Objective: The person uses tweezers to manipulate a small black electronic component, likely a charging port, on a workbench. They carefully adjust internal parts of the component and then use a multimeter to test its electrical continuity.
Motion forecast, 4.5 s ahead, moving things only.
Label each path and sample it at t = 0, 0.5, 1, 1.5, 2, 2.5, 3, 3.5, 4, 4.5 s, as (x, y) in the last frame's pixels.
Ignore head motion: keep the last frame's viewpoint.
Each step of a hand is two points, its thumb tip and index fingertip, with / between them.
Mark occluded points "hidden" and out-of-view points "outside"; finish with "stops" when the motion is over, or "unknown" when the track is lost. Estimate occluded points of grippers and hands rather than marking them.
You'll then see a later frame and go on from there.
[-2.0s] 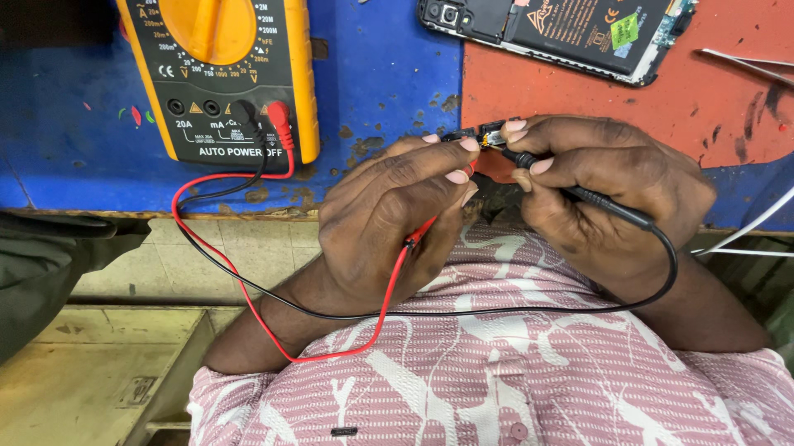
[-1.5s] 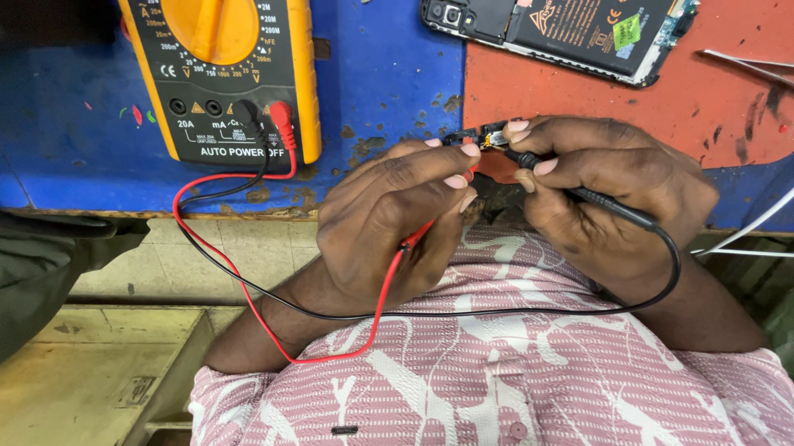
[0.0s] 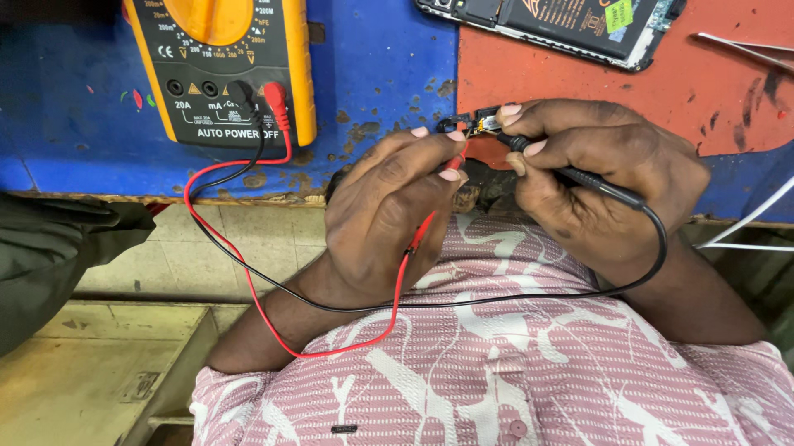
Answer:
red multimeter probe: (439, 196) (433, 199) (453, 196) (459, 198) stops
left hand: (458, 176)/(438, 179) (459, 179)/(444, 172) (452, 198)/(459, 199) (458, 201)/(451, 213) (458, 198)/(462, 199) (460, 201)/(460, 205) (462, 197)/(460, 200) (465, 195)/(463, 198) (475, 197)/(469, 191) (482, 192)/(458, 189)

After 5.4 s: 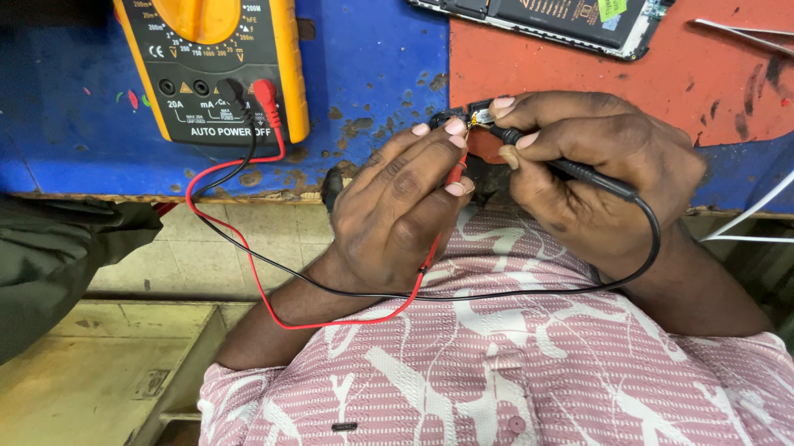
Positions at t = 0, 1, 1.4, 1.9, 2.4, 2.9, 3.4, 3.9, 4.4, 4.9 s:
black multimeter probe: (558, 164) (555, 162) (555, 164) (557, 164) (557, 163) (555, 158) (550, 159) (551, 161) (554, 161) (590, 173)
left hand: (471, 183)/(452, 181) (474, 176)/(443, 183) (468, 174)/(442, 185) (473, 179)/(445, 186) (474, 177)/(450, 183) (468, 174)/(451, 181) (466, 170)/(445, 181) (466, 175)/(445, 183) (465, 174)/(444, 184) (458, 181)/(432, 191)
right hand: (504, 133)/(534, 139) (501, 138)/(533, 140) (501, 138)/(530, 138) (502, 134)/(535, 136) (505, 132)/(537, 138) (504, 133)/(535, 134) (498, 133)/(528, 133) (494, 134)/(525, 130) (509, 138)/(534, 139) (524, 144)/(555, 155)

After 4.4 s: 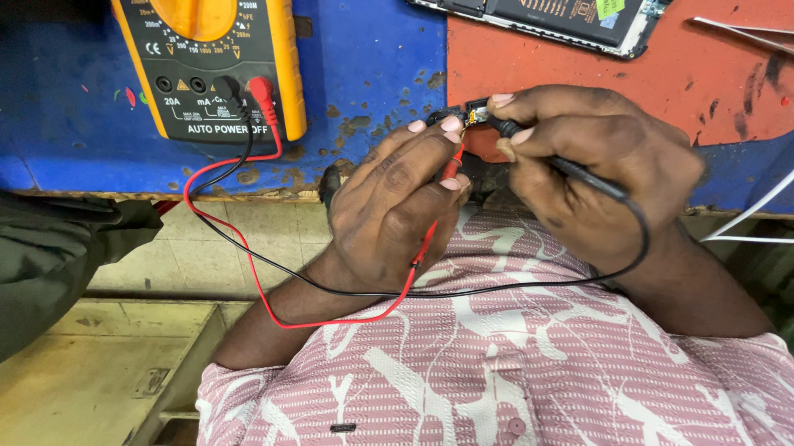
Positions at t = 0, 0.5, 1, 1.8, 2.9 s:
red multimeter probe: (445, 186) (442, 191) (406, 210) (426, 210) (424, 210)
black multimeter probe: (553, 160) (588, 172) (591, 172) (582, 181) (591, 188)
small black electronic component: (473, 113) (476, 117) (479, 121) stops
left hand: (465, 173)/(444, 182) (458, 180)/(432, 189) (431, 198)/(416, 196) (453, 148)/(452, 99) (440, 150)/(453, 109)
right hand: (509, 137)/(533, 138) (524, 143)/(554, 154) (524, 144)/(554, 155) (516, 157)/(552, 160) (524, 162)/(561, 155)

